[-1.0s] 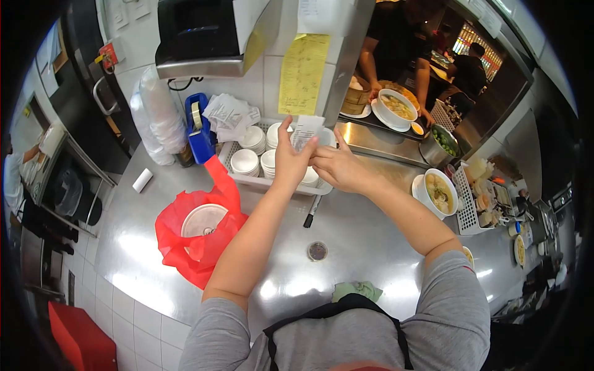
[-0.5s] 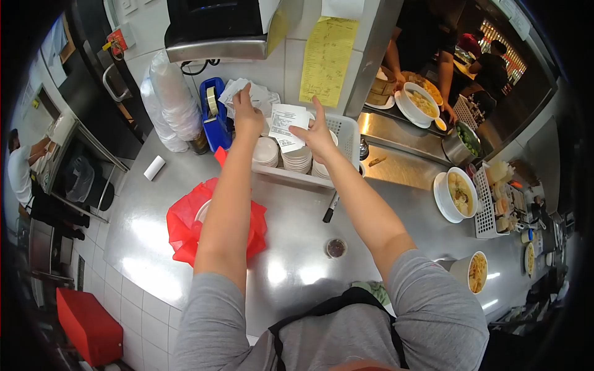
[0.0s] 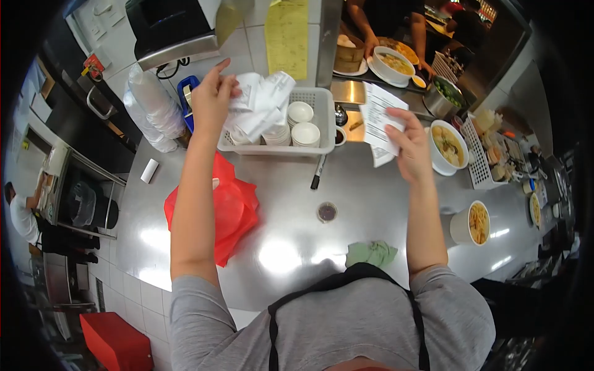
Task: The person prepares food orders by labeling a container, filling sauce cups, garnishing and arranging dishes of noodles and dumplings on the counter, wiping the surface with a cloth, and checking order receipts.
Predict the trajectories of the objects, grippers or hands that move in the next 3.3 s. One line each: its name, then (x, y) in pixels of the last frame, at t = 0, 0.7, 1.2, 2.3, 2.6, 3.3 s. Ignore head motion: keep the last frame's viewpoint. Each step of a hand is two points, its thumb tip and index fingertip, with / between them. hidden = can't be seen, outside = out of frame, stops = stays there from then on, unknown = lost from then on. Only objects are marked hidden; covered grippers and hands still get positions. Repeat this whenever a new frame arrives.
pile of crumpled receipts: (259, 104) (319, 239) (318, 217) (239, 88) (232, 89) (232, 89)
white printed order receipt: (381, 123) (306, 185) hidden hidden hidden hidden
small plastic cup of dark sauce: (326, 212) hidden hidden (331, 209) (349, 184) (322, 236)
left hand: (232, 81)/(232, 67) (293, 173)/(290, 173) (305, 196)/(296, 186) (228, 81)/(204, 70) (241, 207)/(229, 168) (134, 86)/(119, 77)
right hand: (386, 127)/(386, 111) (320, 192)/(309, 177) (341, 190)/(341, 177) (331, 223)/(332, 210) (345, 194)/(349, 183) (338, 269)/(340, 247)

